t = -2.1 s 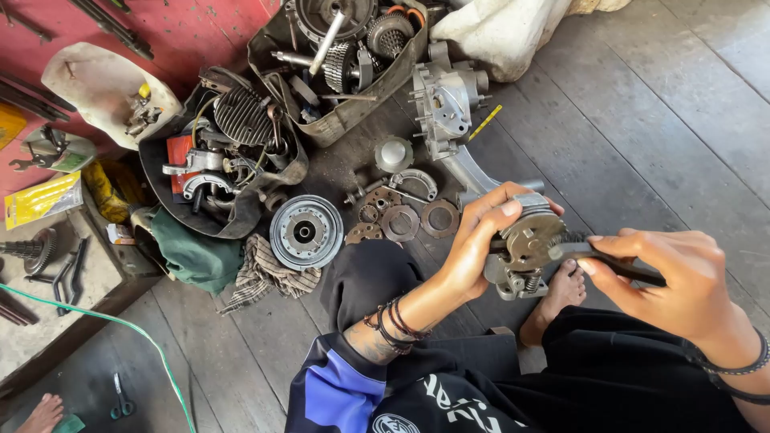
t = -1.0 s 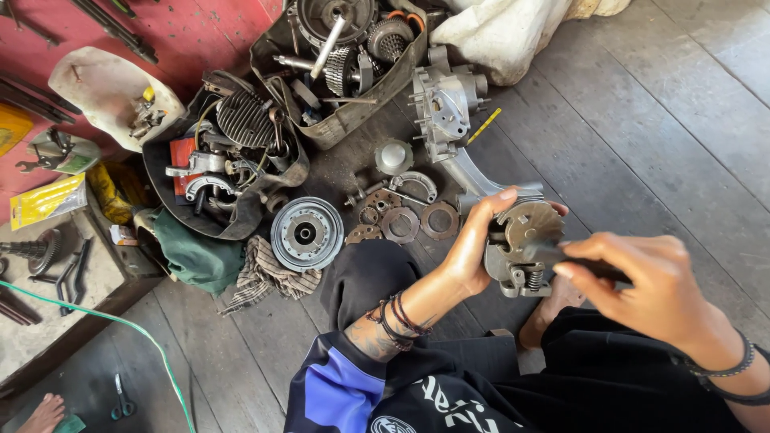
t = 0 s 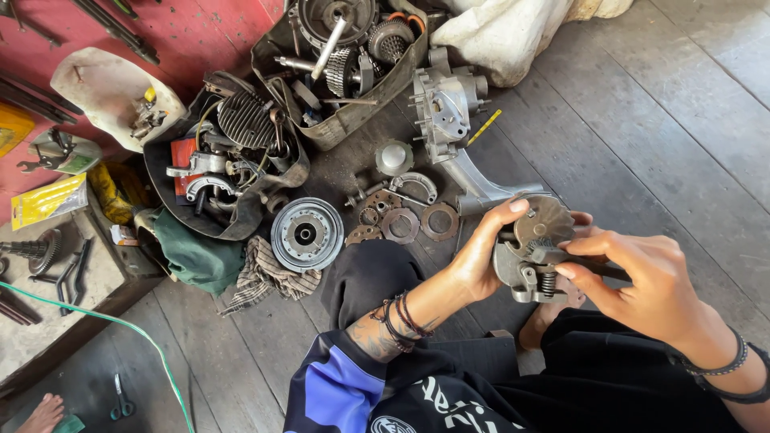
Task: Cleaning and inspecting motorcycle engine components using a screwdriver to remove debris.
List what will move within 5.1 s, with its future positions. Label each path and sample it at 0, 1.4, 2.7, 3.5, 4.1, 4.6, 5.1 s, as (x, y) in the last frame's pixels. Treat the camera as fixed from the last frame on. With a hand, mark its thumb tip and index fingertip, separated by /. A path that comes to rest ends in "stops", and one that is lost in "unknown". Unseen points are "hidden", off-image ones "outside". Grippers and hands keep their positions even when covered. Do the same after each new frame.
metal gear selector assembly with spring: (533, 248) (524, 238) (525, 239) (511, 240) (500, 239) (477, 230) (476, 231)
small black-handled wire brush: (594, 263) (592, 268) (612, 260) (593, 260) (571, 240) (544, 246) (549, 229)
left hand: (520, 203)/(574, 212) (533, 233)/(538, 206) (532, 229)/(538, 205) (516, 235)/(515, 207) (465, 200)/(500, 205) (452, 194)/(485, 200) (456, 202)/(474, 203)
right hand: (565, 271)/(574, 250) (569, 273)/(579, 266) (584, 259)/(595, 247) (561, 256)/(573, 250) (543, 238)/(555, 232) (520, 251)/(522, 240) (523, 226)/(533, 219)

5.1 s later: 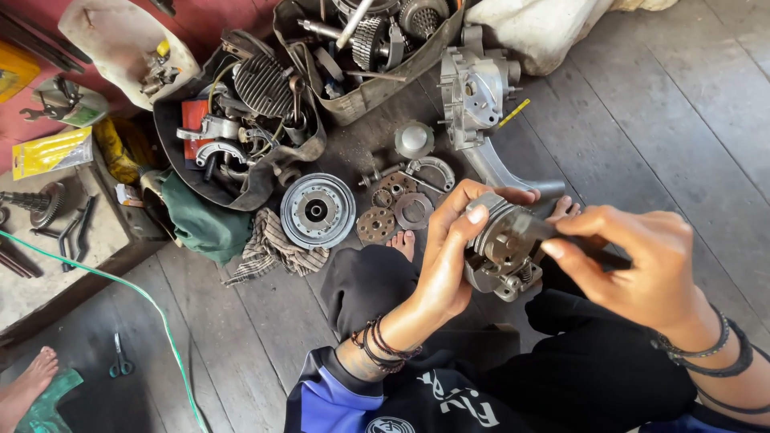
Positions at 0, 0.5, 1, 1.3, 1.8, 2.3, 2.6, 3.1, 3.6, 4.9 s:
right hand: (551, 240)/(563, 234) (549, 250)/(562, 243) (543, 261)/(553, 251) (544, 258)/(556, 251) (545, 255)/(557, 250) (556, 249)/(570, 242) (560, 245)/(577, 238) (560, 241)/(572, 239) (557, 244)/(569, 241) (551, 257)/(566, 252)

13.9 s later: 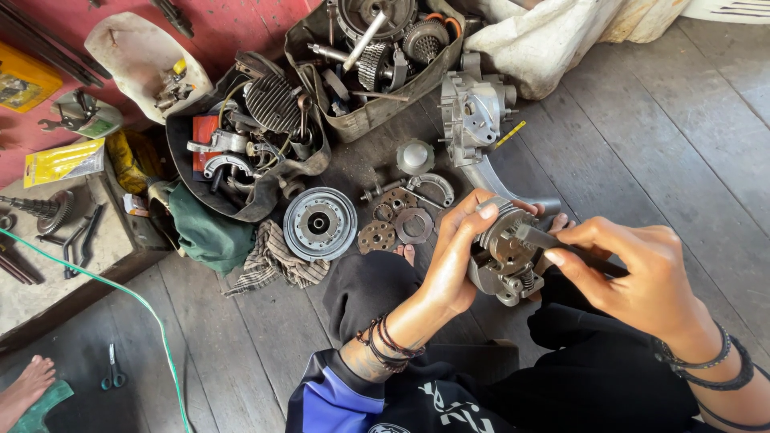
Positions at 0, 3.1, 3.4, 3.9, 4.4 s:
metal gear selector assembly with spring: (507, 249) (517, 249) (494, 245) (479, 235) (487, 236)
small black-handled wire brush: (581, 255) (646, 308) (557, 225) (544, 247) (572, 234)
left hand: (490, 210)/(507, 219) (503, 203)/(526, 215) (460, 196)/(480, 187) (445, 187)/(501, 192) (450, 189)/(503, 195)
right hand: (553, 255)/(565, 252) (623, 330)/(636, 283) (507, 221)/(517, 205) (499, 249)/(499, 233) (531, 226)/(534, 209)

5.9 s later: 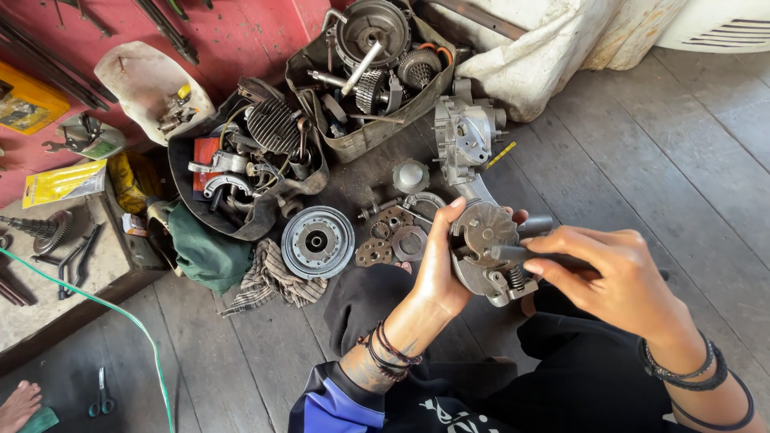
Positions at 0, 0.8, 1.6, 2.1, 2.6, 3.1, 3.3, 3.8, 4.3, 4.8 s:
small black-handled wire brush: (574, 263) (585, 249) (578, 259) (584, 249) (578, 256) (584, 256) (587, 251) (582, 263) (589, 252) (583, 263)
right hand: (534, 268)/(536, 254) (544, 249)/(549, 234) (537, 267)/(537, 251) (542, 252)/(544, 236) (538, 261)/(540, 243) (541, 258)/(542, 245) (545, 253)/(549, 237) (541, 268)/(541, 252) (547, 252)/(551, 236) (542, 268)/(543, 252)

